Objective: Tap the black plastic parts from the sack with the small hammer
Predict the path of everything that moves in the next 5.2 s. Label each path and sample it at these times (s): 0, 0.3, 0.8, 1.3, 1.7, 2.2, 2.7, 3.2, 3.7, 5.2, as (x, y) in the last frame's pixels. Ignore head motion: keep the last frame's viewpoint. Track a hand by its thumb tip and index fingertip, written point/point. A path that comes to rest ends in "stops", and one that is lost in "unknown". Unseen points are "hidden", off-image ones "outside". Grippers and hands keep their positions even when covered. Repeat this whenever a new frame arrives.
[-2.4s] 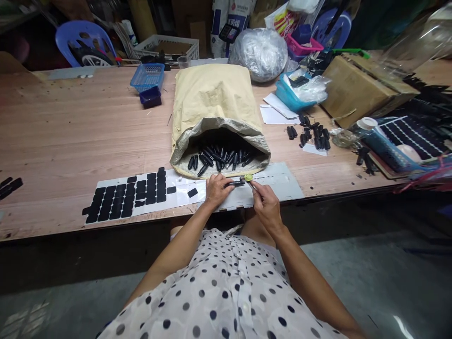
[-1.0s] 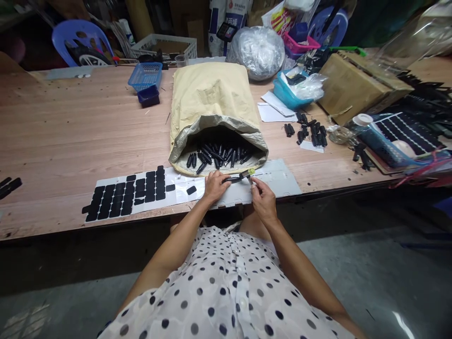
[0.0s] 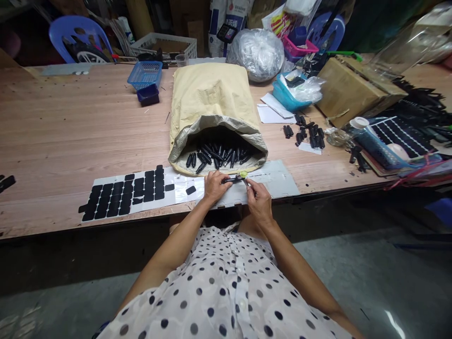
small hammer with yellow-wrapped head and black handle: (248, 184) (245, 185) (244, 185) (247, 185) (247, 183) (242, 185) (246, 183) (258, 175) (255, 175) (253, 174)
black plastic part: (232, 180) (231, 180) (231, 180) (231, 181) (233, 181) (232, 181) (234, 181) (233, 182) (237, 193) hidden
left hand: (230, 183)/(231, 180) (230, 183)/(231, 180) (230, 184)/(230, 181) (231, 184)/(230, 181) (232, 185)/(232, 182) (232, 185)/(232, 181) (232, 185)/(232, 181) (230, 186)/(231, 182) (236, 196)/(237, 195) (221, 182)/(222, 179)
right hand: (249, 187)/(242, 180) (246, 189)/(239, 182) (246, 190)/(239, 182) (249, 188)/(242, 181) (249, 188)/(242, 180) (244, 189)/(237, 182) (248, 186)/(240, 179) (260, 179)/(254, 173) (258, 179)/(253, 174) (255, 179)/(251, 173)

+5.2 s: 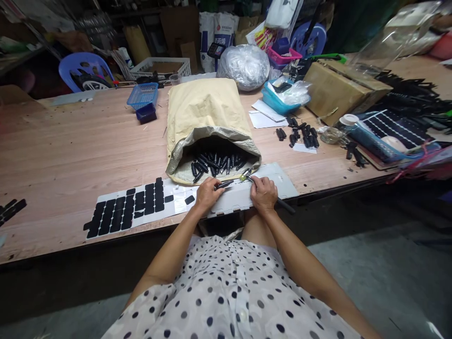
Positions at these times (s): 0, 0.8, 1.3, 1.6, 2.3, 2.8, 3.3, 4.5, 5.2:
small hammer with yellow-wrapped head and black handle: (251, 179) (255, 178) (241, 188) (240, 188) (253, 178) stops
black plastic part: (224, 185) (227, 187) (228, 187) (228, 187) (230, 185) (228, 186) (242, 227) hidden hidden
black plastic part: hidden hidden hidden hidden hidden hidden hidden (205, 183) (226, 187)
left hand: (221, 189)/(221, 186) (225, 190)/(225, 186) (226, 189)/(227, 185) (227, 190)/(228, 185) (224, 185)/(226, 188) (220, 182)/(221, 193) (236, 228)/(238, 226) (206, 186)/(205, 185) (226, 190)/(226, 188)
right hand: (254, 183)/(250, 177) (257, 182)/(251, 175) (243, 191)/(235, 185) (243, 191)/(235, 185) (256, 181)/(250, 176) stops

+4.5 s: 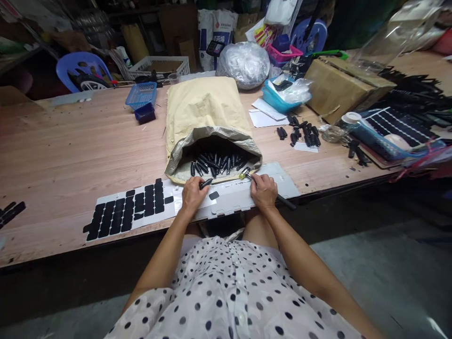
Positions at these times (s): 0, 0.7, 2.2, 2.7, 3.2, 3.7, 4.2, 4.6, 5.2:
small hammer with yellow-wrapped head and black handle: (251, 177) (253, 178) (239, 189) (253, 177) stops
black plastic part: (206, 183) (227, 187) (230, 188) (230, 190) (229, 189) (243, 230) hidden hidden hidden
left hand: (207, 186)/(206, 185) (227, 190)/(227, 188) (231, 191)/(230, 188) (227, 193)/(230, 188) (227, 192)/(229, 189) (240, 233)/(243, 230) (233, 239)/(234, 235) (190, 170)/(193, 171) (196, 171)/(195, 175)
right hand: (254, 181)/(251, 176) (256, 180)/(251, 175) (243, 191)/(234, 185) (257, 180)/(250, 174) stops

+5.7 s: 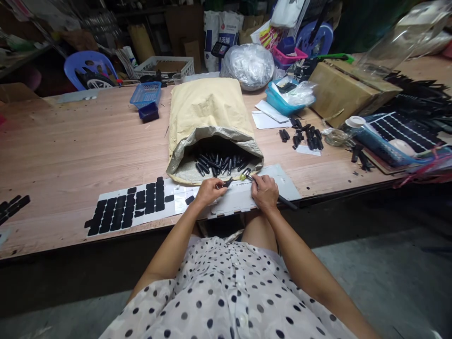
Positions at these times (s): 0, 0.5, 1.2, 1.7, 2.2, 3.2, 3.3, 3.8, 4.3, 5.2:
small hammer with yellow-wrapped head and black handle: (252, 179) (251, 179) (243, 189) (243, 187) (249, 179) (250, 179) (250, 178) (250, 178) (250, 179) (251, 184)
black plastic part: (225, 184) (230, 187) (230, 188) (233, 187) (234, 188) (240, 235) hidden hidden hidden hidden
black plastic part: hidden hidden hidden hidden hidden hidden hidden hidden (199, 168) (230, 188)
left hand: (223, 189)/(224, 187) (227, 192)/(230, 187) (230, 190)/(232, 186) (230, 191)/(233, 187) (230, 191)/(232, 188) (235, 234)/(236, 233) (227, 231)/(229, 228) (210, 181)/(212, 186) (201, 172)/(197, 172) (230, 191)/(231, 188)
right hand: (254, 182)/(250, 176) (254, 182)/(250, 176) (246, 192)/(238, 186) (246, 191)/(238, 184) (252, 182)/(246, 177) (253, 182)/(250, 177) (253, 182)/(250, 177) (253, 181)/(250, 176) (252, 181)/(249, 176) (253, 188)/(246, 179)

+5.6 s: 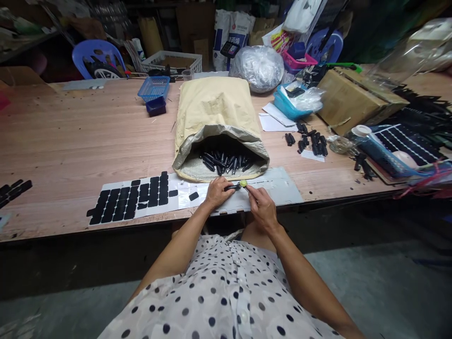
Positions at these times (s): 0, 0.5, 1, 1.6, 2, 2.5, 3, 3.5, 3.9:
small hammer with yellow-wrapped head and black handle: (248, 189) (246, 189) (254, 179) stops
black plastic part: (233, 187) (233, 187) (235, 188) (233, 187) (244, 228) hidden hidden hidden hidden
black plastic part: hidden hidden hidden hidden hidden hidden (209, 165) (230, 188) (230, 188)
left hand: (233, 189)/(235, 187) (232, 190)/(235, 186) (233, 190)/(235, 187) (232, 187)/(233, 188) (243, 228)/(243, 227) (235, 227)/(235, 231) (206, 170)/(209, 169) (230, 192)/(231, 188) (230, 191)/(230, 186)
right hand: (251, 193)/(243, 185) (248, 193)/(240, 184) (256, 182)/(251, 176) stops

